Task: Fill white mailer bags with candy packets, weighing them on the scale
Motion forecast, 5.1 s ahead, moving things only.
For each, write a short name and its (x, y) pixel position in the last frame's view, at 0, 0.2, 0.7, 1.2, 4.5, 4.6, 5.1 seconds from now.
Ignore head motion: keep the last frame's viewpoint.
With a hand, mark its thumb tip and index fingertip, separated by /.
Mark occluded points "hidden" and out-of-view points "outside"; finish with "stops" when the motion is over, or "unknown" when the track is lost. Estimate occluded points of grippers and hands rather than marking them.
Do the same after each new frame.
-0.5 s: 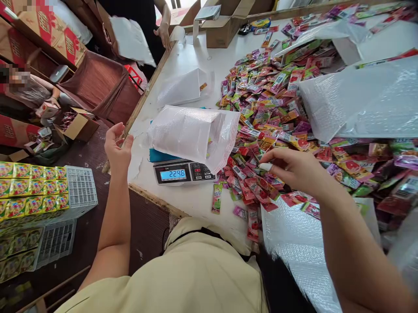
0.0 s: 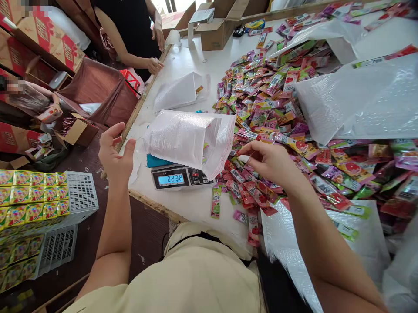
white bubble mailer: (188, 139) (188, 139) (191, 140) (187, 136) (175, 92) stops
white bubble mailer: hidden hidden hidden hidden hidden (183, 114) (178, 135)
left hand: (134, 140)/(123, 125) (163, 155)/(157, 141) (189, 167)/(193, 155) (200, 169)/(207, 160) (151, 145)/(156, 121) (130, 140)/(135, 115) (156, 146)/(153, 133)
right hand: (240, 158)/(241, 158) (232, 151)/(234, 155) (221, 149)/(220, 151) (205, 147)/(204, 146) unknown

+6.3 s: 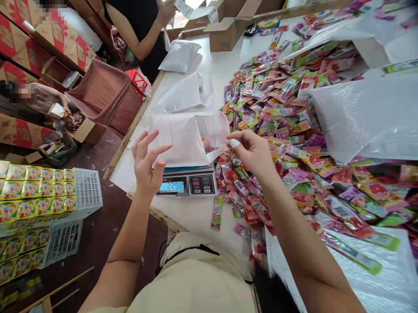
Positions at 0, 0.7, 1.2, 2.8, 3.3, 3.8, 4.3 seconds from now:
white bubble mailer: (186, 139) (179, 140) (179, 144) (186, 91) (179, 96) stops
white bubble mailer: hidden hidden hidden outside outside (227, 139) (173, 143)
left hand: (161, 161)/(169, 146) (160, 161)/(164, 155) (156, 164)/(159, 160) (207, 74)/(188, 78) (314, 232)/(333, 209) (165, 151)/(179, 143) (148, 123)/(149, 124)
right hand: (231, 142)/(228, 141) (206, 142)/(201, 134) (327, 210)/(328, 204) outside unknown

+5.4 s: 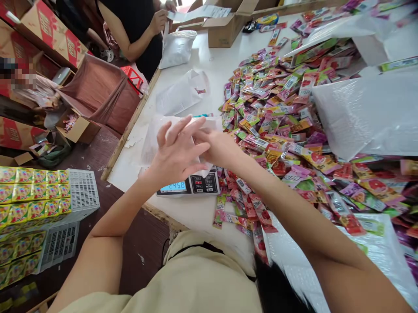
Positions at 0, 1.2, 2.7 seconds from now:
white bubble mailer: (171, 139) (182, 143) (176, 151)
left hand: (205, 164)/(201, 149) (190, 167)/(190, 160) (139, 184)/(126, 158)
right hand: (197, 148)/(189, 136) (217, 153)/(207, 150) (279, 171)/(280, 165)

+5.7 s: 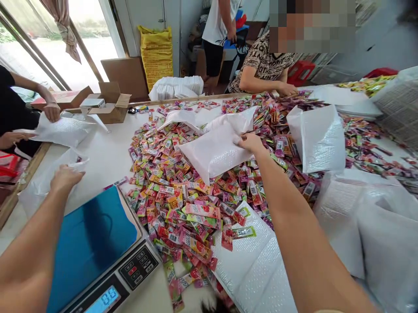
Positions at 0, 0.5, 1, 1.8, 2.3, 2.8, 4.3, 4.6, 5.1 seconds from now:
white bubble mailer: (51, 181) (20, 225) stops
white bubble mailer: (212, 150) (217, 165) outside (85, 273) (79, 286) (93, 257) (75, 292) (84, 270) (69, 301)
left hand: (92, 160)/(66, 170) (157, 172)/(177, 178) (25, 248)/(28, 239) outside outside outside outside outside outside
right hand: (237, 141)/(241, 141) (193, 91)/(226, 121) unknown

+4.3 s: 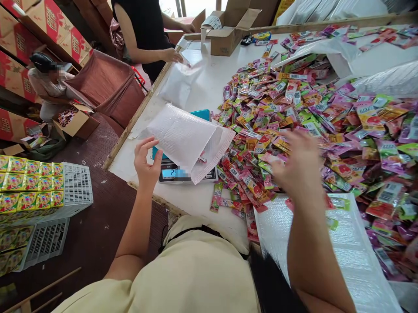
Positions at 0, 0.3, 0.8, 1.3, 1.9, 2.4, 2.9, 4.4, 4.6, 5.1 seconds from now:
red candy packet: hidden hidden (214, 159) (238, 162) hidden hidden hidden hidden hidden hidden
orange candy packet: hidden hidden hidden hidden hidden hidden hidden hidden (208, 151) (259, 157)
left hand: (162, 150)/(159, 143) (160, 153)/(157, 145) (158, 155)/(158, 149) (158, 156)/(158, 149) (159, 156)/(158, 149) (157, 157)/(157, 151) (156, 157)/(156, 152) stops
right hand: (268, 157)/(272, 132) (197, 154)/(190, 148) (225, 163)/(223, 163) (249, 168)/(247, 165) (278, 158)/(288, 146) (198, 154)/(192, 145) (219, 160)/(216, 160) (196, 148)/(193, 145) (211, 153)/(211, 153) (269, 164)/(275, 166)

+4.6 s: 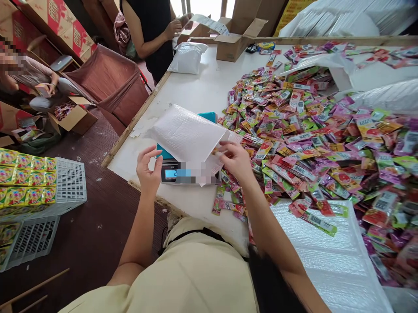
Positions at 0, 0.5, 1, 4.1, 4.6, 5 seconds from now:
orange candy packet: (217, 153) (270, 161) hidden hidden hidden hidden
right hand: (220, 155)/(219, 154) (280, 169)/(286, 171) (252, 161)/(255, 151) outside unknown

